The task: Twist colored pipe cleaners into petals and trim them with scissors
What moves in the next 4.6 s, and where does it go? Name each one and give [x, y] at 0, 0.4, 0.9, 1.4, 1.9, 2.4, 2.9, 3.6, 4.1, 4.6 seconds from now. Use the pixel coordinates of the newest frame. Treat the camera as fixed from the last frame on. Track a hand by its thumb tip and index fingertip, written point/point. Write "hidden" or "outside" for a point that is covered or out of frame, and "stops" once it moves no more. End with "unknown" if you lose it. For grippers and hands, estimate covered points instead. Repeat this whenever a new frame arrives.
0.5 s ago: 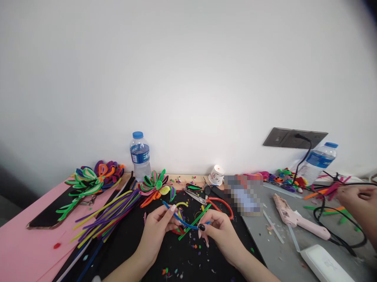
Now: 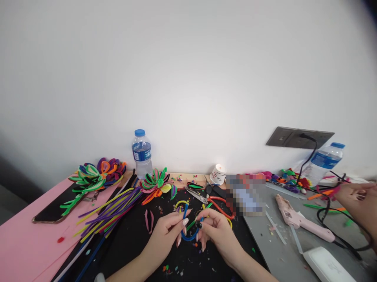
blue pipe cleaner: [187, 235] [191, 243] [191, 244] [190, 230] [192, 224] [184, 222] [177, 223] [174, 207] [173, 206] hidden
green pipe cleaner: [197, 219] [197, 219] [197, 219] [197, 219] [197, 219] [197, 219] [192, 224] [189, 211] [188, 212] [181, 219]
left hand: [187, 219]/[193, 224] [193, 232]/[196, 249] [191, 234]/[188, 254] [194, 239]/[195, 236] [184, 226]/[186, 232] [189, 220]/[190, 221] [178, 211]/[180, 226] [176, 209]/[179, 196] [176, 208]/[175, 194] [186, 219]/[192, 207]
right hand: [198, 222]/[199, 221] [198, 224]/[201, 228] [196, 225]/[200, 229] [204, 213]/[207, 221] [202, 213]/[206, 223] [195, 226]/[201, 236] [207, 220]/[198, 217] [206, 218]/[197, 214] [206, 221]/[197, 217] [201, 229]/[190, 224]

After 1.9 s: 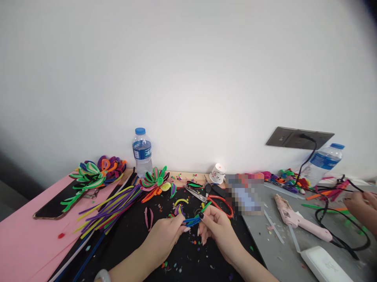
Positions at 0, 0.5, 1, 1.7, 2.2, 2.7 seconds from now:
blue pipe cleaner: [191, 222] [184, 220] [176, 220] [173, 205] [172, 204] hidden
green pipe cleaner: [204, 209] [204, 209] [192, 221] [189, 208] [188, 209] [181, 216]
left hand: [183, 224]/[185, 230] [188, 218]/[190, 219] [178, 208]/[179, 224] [176, 207]/[178, 195] [175, 206]/[174, 193] [186, 217]/[191, 205]
right hand: [202, 211]/[205, 221] [195, 224]/[199, 234] [206, 218]/[197, 215] [205, 216]/[197, 212] [205, 219]/[196, 215] [200, 227]/[190, 222]

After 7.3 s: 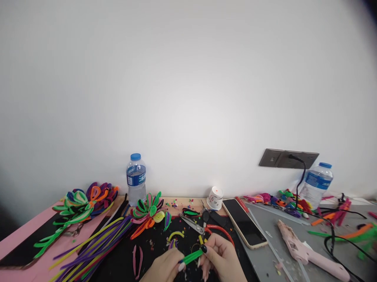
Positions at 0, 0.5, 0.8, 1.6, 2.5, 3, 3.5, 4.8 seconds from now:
green pipe cleaner: [193, 256] [192, 255] [193, 255] [194, 256] [194, 249] [190, 246] [190, 249] outside
left hand: [183, 263]/[189, 266] [180, 259]/[182, 278] [181, 260]/[183, 280] [182, 260]/[186, 279] [181, 249]/[184, 265] [178, 247]/[182, 262] [182, 251]/[185, 270] [189, 277]/outside
right hand: [204, 242]/[207, 252] [203, 245]/[206, 253] [199, 252]/[204, 252] [197, 253]/[201, 255] [195, 253]/[197, 254] [195, 253]/[196, 259] [196, 256]/[198, 254] outside

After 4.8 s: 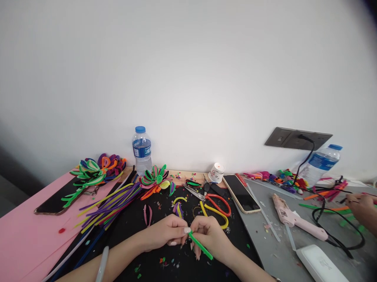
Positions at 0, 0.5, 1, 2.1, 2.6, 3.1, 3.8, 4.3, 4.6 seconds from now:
green pipe cleaner: [200, 245] [199, 229] [196, 223] [194, 229] [199, 232] [201, 233] [202, 234] [203, 224] [201, 217]
left hand: [191, 229]/[182, 245] [191, 227]/[186, 238] [192, 232]/[188, 244] [189, 223]/[185, 235] [189, 226]/[186, 236] [190, 228]/[185, 240] [192, 230]/[191, 242] [191, 229]/[188, 247] [188, 232]/[190, 246]
right hand: [188, 237]/[192, 237] [192, 234]/[195, 236] [188, 233]/[193, 240] [195, 227]/[186, 222] [195, 227]/[187, 225] [196, 227]/[191, 227] [196, 228]/[195, 231] [196, 226]/[201, 235] [194, 229]/[199, 237]

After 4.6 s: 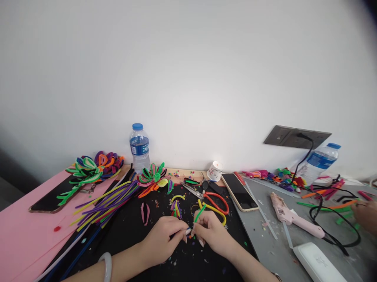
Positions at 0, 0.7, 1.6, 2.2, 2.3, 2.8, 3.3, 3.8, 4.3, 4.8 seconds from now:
blue pipe cleaner: hidden [174, 232] [184, 234] [183, 232] [184, 232] [196, 222] [194, 227] [187, 207] [187, 205] [189, 208]
green pipe cleaner: [199, 215] [187, 204] [180, 207] [177, 211] [178, 211] [182, 224] [187, 236] [185, 216] [189, 212] [191, 212]
left hand: [186, 230]/[187, 244] [184, 212]/[185, 215] [185, 212]/[183, 214] [185, 212]/[189, 213] [186, 212]/[190, 211] [182, 210]/[193, 210] [190, 222]/[193, 219] [183, 206]/[181, 213] [186, 209]/[185, 216] [188, 212]/[186, 218]
right hand: [192, 227]/[197, 235] [199, 207]/[196, 214] [189, 233]/[188, 225] [189, 232]/[192, 216] [190, 227]/[192, 217] [197, 209]/[197, 209] [198, 208]/[198, 209] [196, 218]/[199, 204] [197, 220]/[194, 225] [198, 211]/[198, 221]

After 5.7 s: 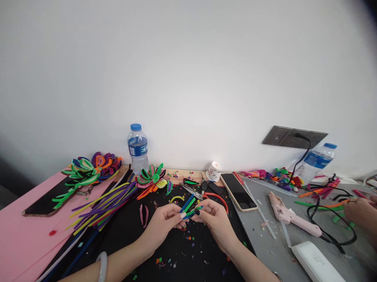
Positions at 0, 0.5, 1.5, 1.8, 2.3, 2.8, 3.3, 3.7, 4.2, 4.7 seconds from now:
blue pipe cleaner: [187, 208] [189, 211] [189, 213] [188, 215] [188, 217] [188, 218] [188, 217] [189, 216] [193, 219] [202, 221]
green pipe cleaner: [191, 210] [192, 212] [191, 213] [190, 212] [189, 213] [189, 214] [189, 212] [190, 213] [193, 224] [197, 234]
left hand: [186, 213]/[186, 216] [188, 216]/[188, 225] [189, 220]/[183, 229] [188, 216]/[182, 226] [188, 216]/[183, 226] [189, 216]/[181, 227] [188, 215]/[181, 225] [189, 216]/[181, 227] [191, 225]/[184, 232] [192, 231]/[188, 237]
right hand: [198, 210]/[198, 209] [197, 209]/[196, 214] [193, 216]/[197, 220] [190, 222]/[195, 222] [195, 219]/[198, 223] [199, 216]/[202, 219] [201, 212]/[201, 217] [202, 210]/[200, 216] [192, 217]/[196, 223] [192, 226]/[193, 228]

